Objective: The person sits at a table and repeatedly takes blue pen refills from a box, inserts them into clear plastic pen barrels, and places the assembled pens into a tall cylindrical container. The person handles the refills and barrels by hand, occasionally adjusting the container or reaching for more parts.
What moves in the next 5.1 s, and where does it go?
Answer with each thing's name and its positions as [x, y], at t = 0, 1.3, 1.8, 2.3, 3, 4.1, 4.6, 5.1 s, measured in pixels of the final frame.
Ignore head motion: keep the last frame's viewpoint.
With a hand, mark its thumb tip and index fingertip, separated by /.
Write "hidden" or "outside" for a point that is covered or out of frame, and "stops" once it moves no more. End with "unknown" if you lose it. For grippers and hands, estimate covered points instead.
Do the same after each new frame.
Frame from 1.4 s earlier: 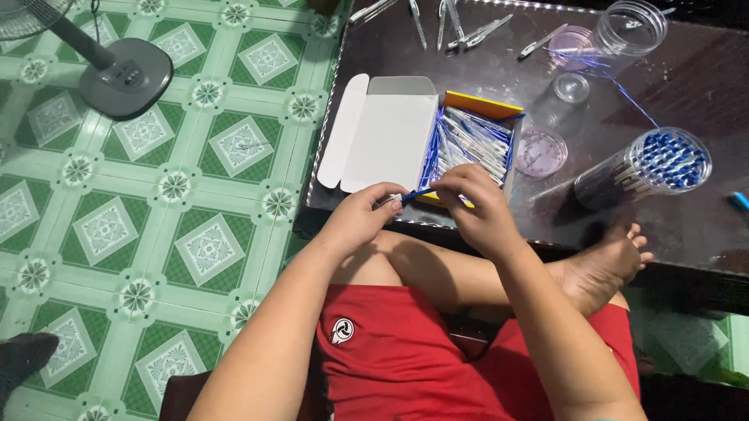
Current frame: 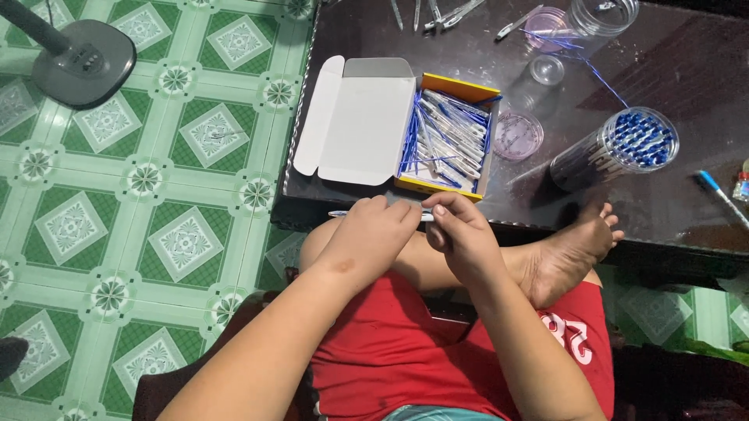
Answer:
clear pen with blue refill: [417, 216] [697, 133] [687, 124] [646, 133] [654, 139] [647, 140] stops
left hand: [406, 227]/[413, 216] [381, 232]/[387, 227] [383, 230]/[385, 211] [371, 226]/[379, 219] [370, 240]/[376, 223] [371, 241]/[374, 223] [371, 242]/[372, 231] [369, 243]/[373, 231]
right hand: [438, 209]/[425, 200] outside [741, 83]/[742, 91] [655, 129]/[657, 131] [669, 137]/[660, 139] [657, 141]/[650, 146] [651, 140]/[648, 145] [649, 138]/[649, 146]

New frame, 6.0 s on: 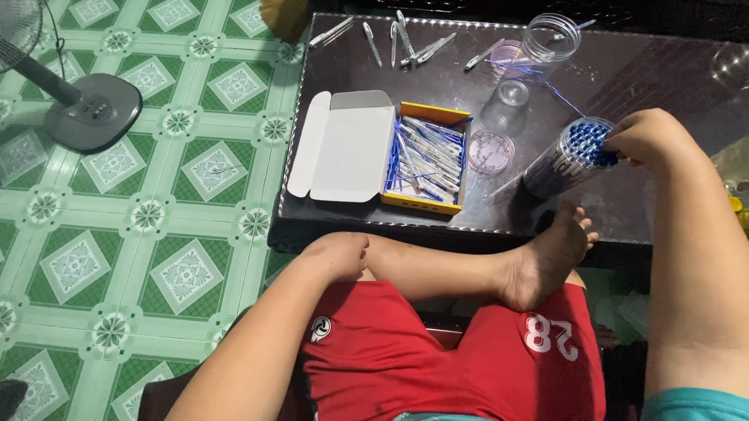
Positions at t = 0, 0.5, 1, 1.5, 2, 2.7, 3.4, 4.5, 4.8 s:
clear plastic pen barrel: hidden hidden hidden hidden hidden hidden hidden [425, 141] [417, 184]
left hand: [359, 261]/[359, 258] [361, 264]/[361, 256] [363, 264]/[362, 257] [364, 266]/[365, 251] [377, 256]/[357, 258] [380, 256]/[363, 255] [373, 256]/[365, 248] [368, 252]/[364, 244] [367, 211]/[360, 181]
right hand: [609, 145]/[606, 151] [606, 147]/[606, 154] [614, 145]/[605, 148] [618, 146]/[611, 151] [545, 137]/[567, 112] [526, 136]/[538, 112] [420, 187]/[421, 176] [433, 177]/[421, 162] [421, 202]/[414, 180]

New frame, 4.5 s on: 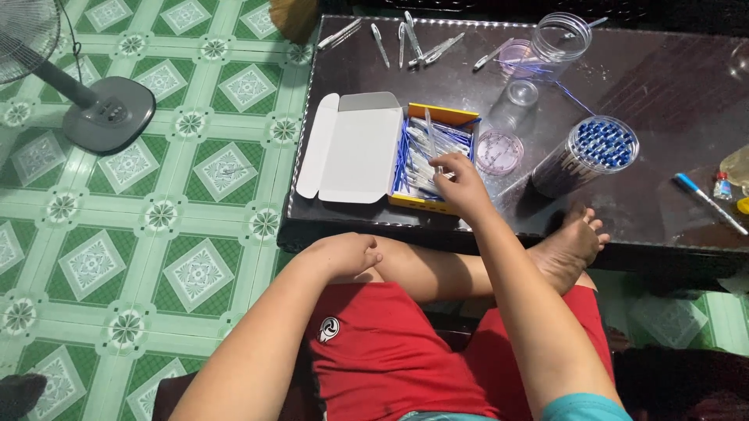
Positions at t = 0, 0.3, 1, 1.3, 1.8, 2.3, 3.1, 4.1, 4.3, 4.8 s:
clear plastic pen barrel: [433, 143] [425, 185] [391, 229] [390, 228] [384, 231] [397, 233] [397, 237] [401, 236] [399, 236] [396, 232]
left hand: [376, 253]/[372, 245] [375, 212]/[368, 183] [390, 230]/[393, 223] [395, 230]/[395, 221] [389, 232]/[389, 225] [409, 229]/[415, 220] [409, 235]/[414, 225] [409, 237]/[417, 225] [407, 234]/[416, 224] [403, 229]/[412, 220]
right hand: [441, 179]/[430, 163] [429, 203]/[422, 181] [495, 162]/[500, 155] [491, 163]/[495, 157] [499, 148]/[502, 144] [425, 215]/[423, 204] [421, 236]/[418, 228] [417, 236]/[419, 225] [414, 238]/[416, 225] [406, 246]/[409, 216]

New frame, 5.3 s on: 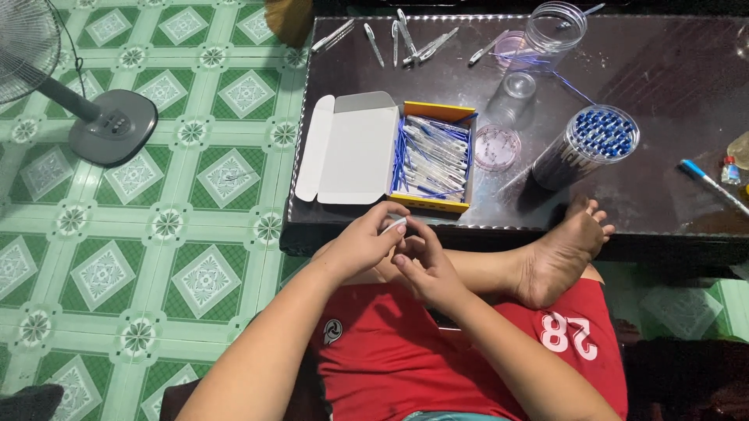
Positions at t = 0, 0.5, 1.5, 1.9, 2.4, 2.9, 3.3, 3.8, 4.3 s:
clear plastic pen barrel: [391, 229] [388, 229] [382, 230] [388, 242] [382, 219] [398, 238] [393, 255] [392, 244] [382, 227]
blue pen refill: hidden hidden hidden hidden [425, 196] [451, 201] [453, 204] [411, 184] [385, 179]
left hand: [403, 226]/[410, 214] [398, 229]/[408, 217] [383, 208]/[388, 194] [383, 214]/[388, 200] [383, 215]/[393, 202] [409, 231]/[420, 225] [411, 235]/[422, 227] [393, 215]/[402, 206] [374, 196]/[383, 185]
right hand: [397, 259]/[406, 216] [384, 269]/[396, 227] [454, 191]/[453, 181] [443, 199]/[442, 194] [445, 213]/[434, 205] [430, 215]/[437, 205] [434, 215]/[446, 204] [432, 173]/[431, 162] [423, 196]/[426, 190]

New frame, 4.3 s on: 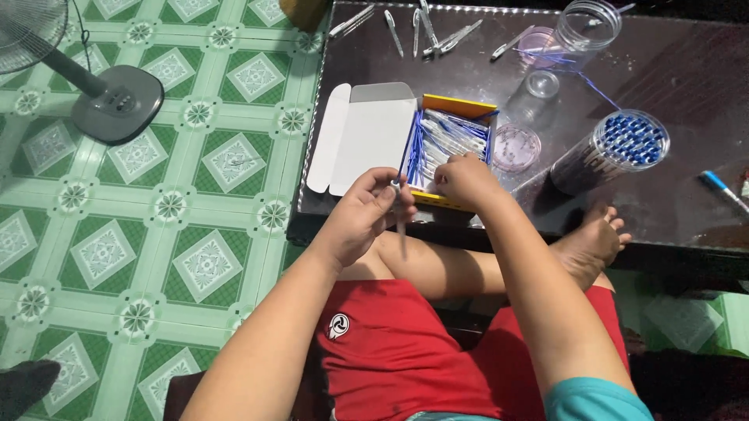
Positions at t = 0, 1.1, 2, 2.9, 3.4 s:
clear plastic pen barrel: [399, 220] [411, 223] [419, 222] [425, 230] [424, 239]
blue pen refill: [405, 171] [451, 198] [474, 212] [450, 221] hidden
left hand: [393, 188]/[402, 177] [423, 217]/[436, 221] [428, 224]/[442, 221] [438, 232]/[448, 222] [428, 239]/[429, 244]
right hand: [437, 190]/[440, 185] [472, 209]/[472, 187] [478, 217]/[477, 199] [455, 217]/[462, 199] [436, 231]/[436, 235]

